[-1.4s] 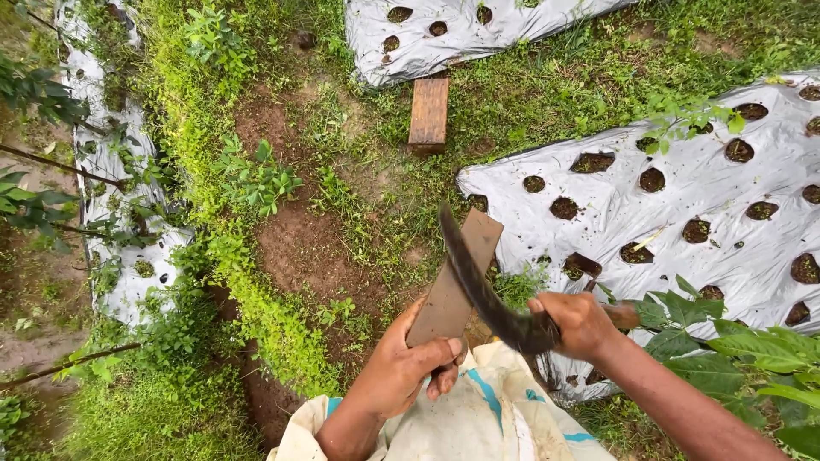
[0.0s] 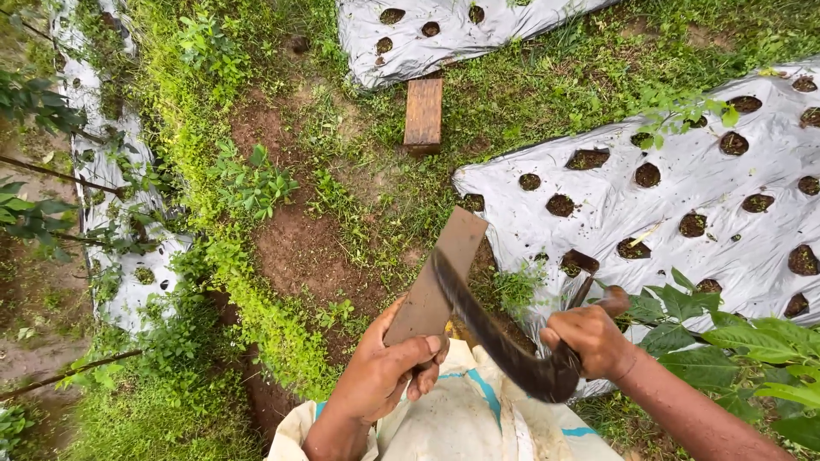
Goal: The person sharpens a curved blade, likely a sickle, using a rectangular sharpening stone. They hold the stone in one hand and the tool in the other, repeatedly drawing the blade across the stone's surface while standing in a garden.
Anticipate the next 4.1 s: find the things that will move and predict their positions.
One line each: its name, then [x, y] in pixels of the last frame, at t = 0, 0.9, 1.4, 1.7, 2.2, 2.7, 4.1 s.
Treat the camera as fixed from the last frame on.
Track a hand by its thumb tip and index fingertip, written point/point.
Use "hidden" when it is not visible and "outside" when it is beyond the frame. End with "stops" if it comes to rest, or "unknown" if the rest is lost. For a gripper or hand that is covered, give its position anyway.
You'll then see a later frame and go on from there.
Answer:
curved sickle with wooden handle: [521, 368] [510, 360] [496, 293] [494, 274] [516, 309] [520, 354] [488, 303]
rectangular sharpening stone: [434, 282] [422, 278] [463, 293] [474, 296] [467, 290] [428, 271] [460, 280]
left hand: [434, 344]/[439, 311] [425, 340]/[430, 300] [463, 360]/[475, 318] [484, 357]/[488, 305] [465, 347]/[470, 309] [426, 321]/[431, 286] [466, 341]/[465, 300]
right hand: [545, 331]/[560, 345] [531, 328]/[543, 340] [515, 288]/[524, 298] [516, 286]/[517, 287] [535, 301]/[542, 308] [539, 332]/[555, 341] [512, 302]/[513, 296]

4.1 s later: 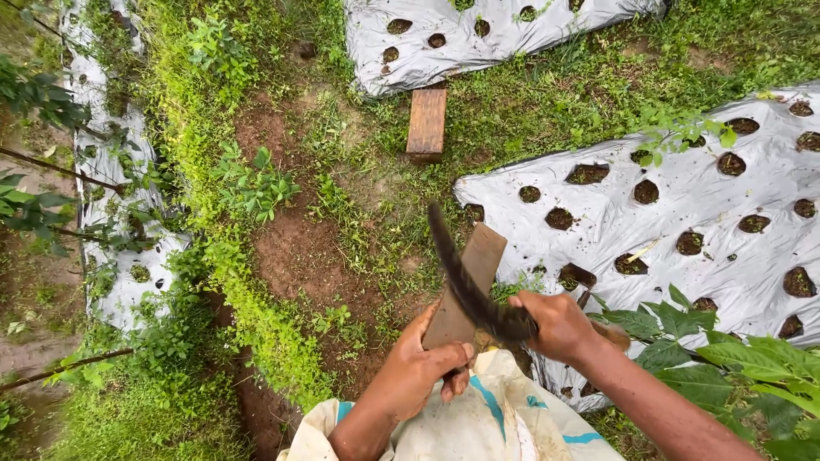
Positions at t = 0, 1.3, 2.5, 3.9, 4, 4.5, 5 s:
curved sickle with wooden handle: [489, 315] [523, 377] [517, 352] [485, 318] [494, 294] [524, 380] [522, 399]
rectangular sharpening stone: [465, 291] [435, 287] [439, 290] [474, 301] [469, 309] [440, 295] [440, 287]
left hand: [468, 352]/[469, 311] [432, 344]/[441, 308] [441, 349]/[446, 312] [479, 367]/[483, 325] [478, 371]/[479, 327] [436, 350]/[443, 322] [442, 345]/[446, 316]
right hand: [513, 316]/[515, 310] [543, 346]/[560, 358] [539, 338]/[554, 344] [507, 315]/[510, 309] [522, 301]/[522, 301] [541, 358]/[559, 368] [542, 378]/[556, 383]

